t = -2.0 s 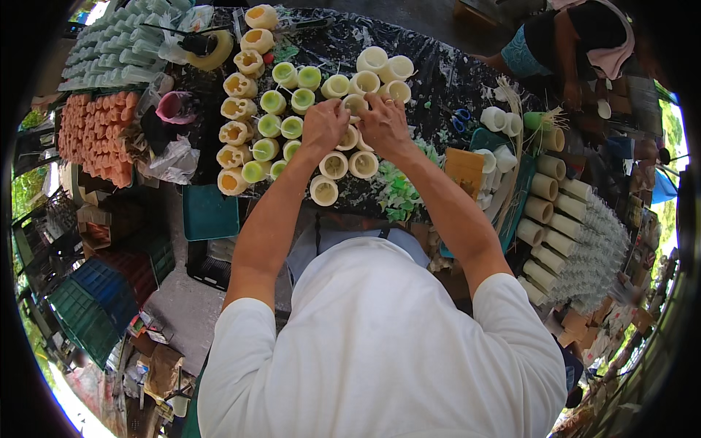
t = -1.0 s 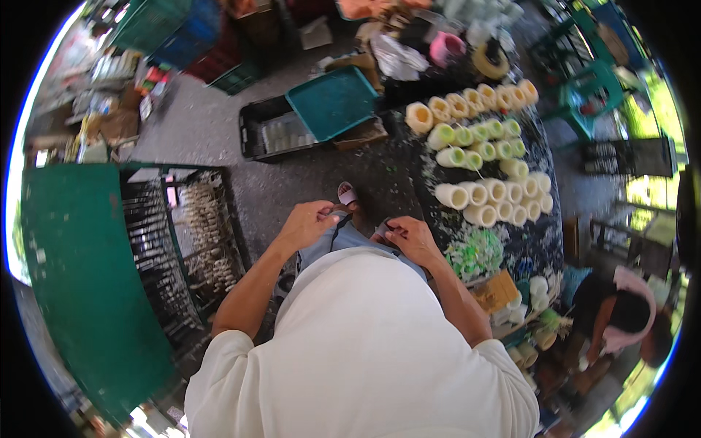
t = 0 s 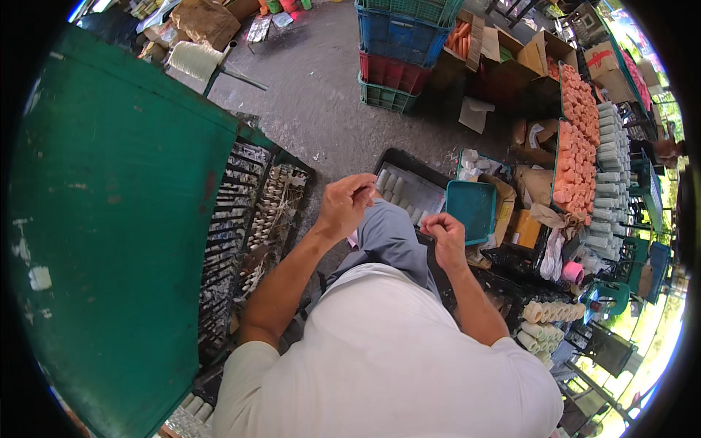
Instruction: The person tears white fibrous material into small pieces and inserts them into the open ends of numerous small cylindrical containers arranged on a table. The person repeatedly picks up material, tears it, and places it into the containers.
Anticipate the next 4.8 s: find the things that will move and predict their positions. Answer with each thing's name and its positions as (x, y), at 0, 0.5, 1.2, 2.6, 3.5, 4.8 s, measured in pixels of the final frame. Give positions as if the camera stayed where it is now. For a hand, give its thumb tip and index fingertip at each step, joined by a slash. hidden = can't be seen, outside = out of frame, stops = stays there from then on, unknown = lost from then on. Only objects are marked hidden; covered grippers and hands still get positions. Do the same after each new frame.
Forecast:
left hand: (370, 191)/(374, 181) (293, 72)/(283, 56) outside outside outside (631, 78)/(634, 85)
right hand: (429, 226)/(427, 225) (292, 64)/(291, 68) outside outside outside (633, 82)/(631, 83)

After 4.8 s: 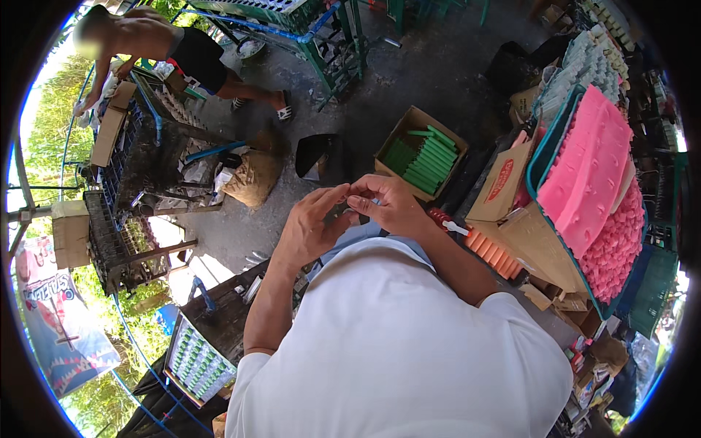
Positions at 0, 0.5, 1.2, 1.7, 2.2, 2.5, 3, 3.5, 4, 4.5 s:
left hand: (354, 221)/(350, 190) (322, 68)/(310, 53) outside outside outside outside outside outside outside outside
right hand: (350, 204)/(346, 202) (314, 59)/(317, 59) outside/(438, 2) outside outside outside outside unknown

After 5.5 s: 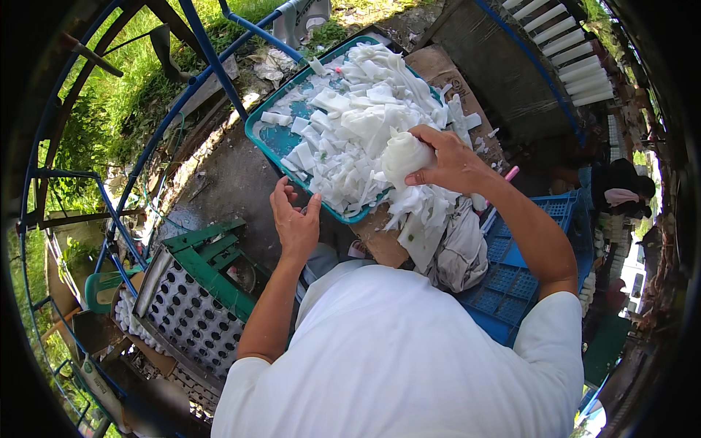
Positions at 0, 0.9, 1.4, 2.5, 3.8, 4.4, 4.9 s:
bunch of white wax scraps: (378, 74) (378, 74) (378, 74) (368, 65) (253, 125) (240, 135) (240, 139)
white wax block: (405, 157) (341, 144) stops
left hand: (318, 195)/(289, 178) (305, 185)/(299, 173) (285, 173)/(260, 154) (359, 65)/(353, 69) (244, 145)/(238, 120) (234, 155)/(228, 132) (235, 159)/(228, 137)
right hand: (408, 182)/(406, 137) (395, 83)/(411, 71) (393, 60)/(408, 77) (387, 76)/(389, 69) (345, 105)/(354, 85) (395, 91)/(409, 75) (379, 155)/(372, 131)

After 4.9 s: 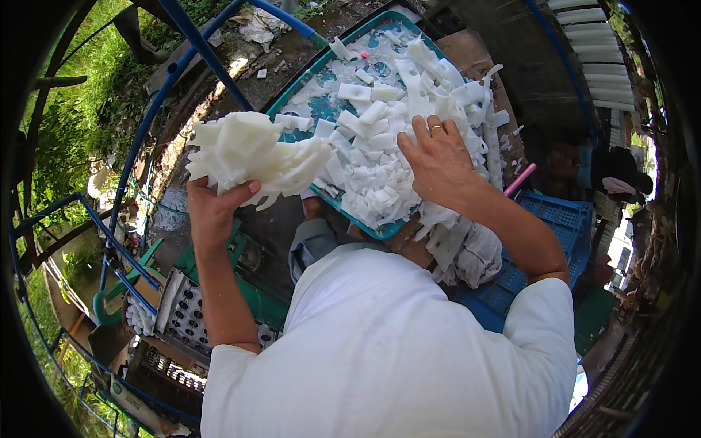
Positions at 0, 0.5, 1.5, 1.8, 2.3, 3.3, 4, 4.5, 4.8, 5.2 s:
bunch of white wax scraps: (257, 157) (265, 155) (280, 170) (291, 170) (278, 183) (286, 179) (284, 154) (295, 165) (287, 177) (280, 182)
left hand: (257, 185)/(241, 155) (263, 185)/(247, 157) (276, 188)/(262, 158) (283, 189)/(271, 158) (270, 205)/(257, 173) (278, 191)/(268, 165) (295, 180)/(283, 145) (285, 186)/(280, 153) (266, 199)/(266, 165) (258, 203)/(265, 170)
right hand: (417, 167)/(410, 138) (366, 147)/(382, 84) (368, 149)/(380, 96) (351, 146)/(366, 89) (328, 137)/(335, 90) (360, 129)/(344, 108) (289, 202)/(282, 142) (342, 128)/(341, 84) (356, 161)/(337, 122) (358, 166)/(336, 135)

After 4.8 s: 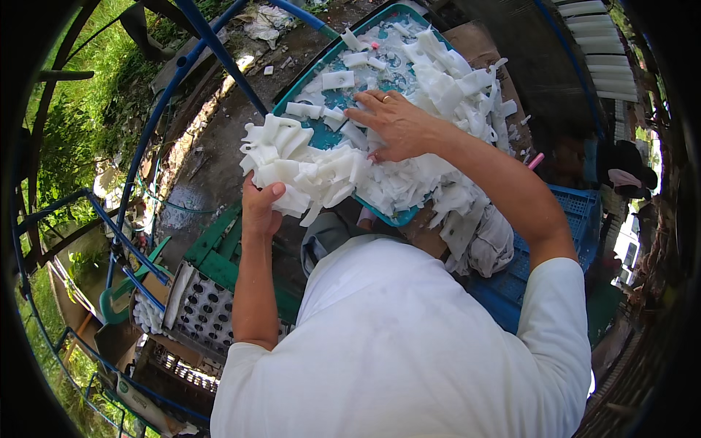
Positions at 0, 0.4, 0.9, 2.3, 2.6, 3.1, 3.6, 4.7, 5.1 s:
bunch of white wax scraps: (301, 164) (295, 168) (298, 172) (555, 298) (561, 333) (565, 351) (561, 354) (548, 356) (549, 352)
left hand: (281, 185)/(280, 153) (274, 188)/(279, 158) (275, 194)/(279, 160) (597, 319)/(620, 298) (592, 349)/(607, 343) (589, 358)/(599, 356) (589, 354)/(582, 350) (550, 360)/(547, 339) (550, 355)/(546, 340)
right hand: (370, 150)/(350, 111) (372, 154)/(350, 124) (373, 109)/(362, 88) (584, 291)/(592, 274) (585, 322)/(591, 310) (565, 347)/(569, 340) (565, 353)/(567, 347) (555, 358)/(561, 346) (555, 355)/(559, 344)

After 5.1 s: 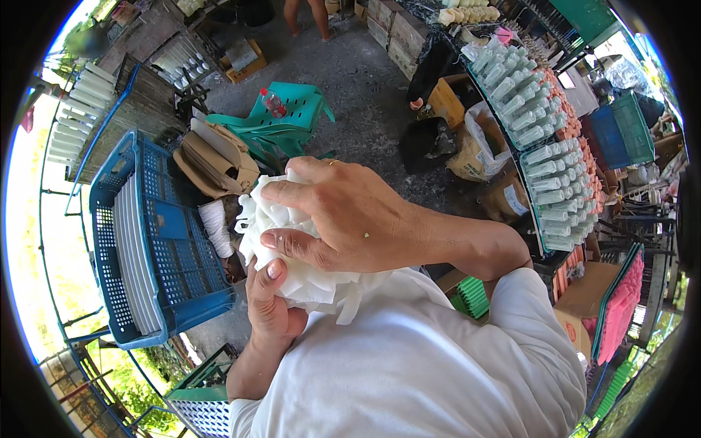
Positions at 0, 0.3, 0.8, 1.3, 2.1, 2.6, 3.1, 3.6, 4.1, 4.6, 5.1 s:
bunch of white wax scraps: (298, 243) (328, 224) (454, 179) (547, 162) (508, 72) outside (423, 1) (426, 15) stops
left hand: (270, 262)/(289, 225) (318, 249)/(320, 210) (440, 181)/(437, 167) (563, 159)/(547, 152) (521, 60)/(512, 66) outside/(452, 0) outside (419, 9)/(415, 13) outside outside outside
right hand: (276, 244)/(278, 198) (322, 225)/(319, 178) (472, 166)/(479, 140) (567, 147)/(571, 136) (523, 56)/(528, 53) outside outside (436, 9)/(438, 7) outside outside outside

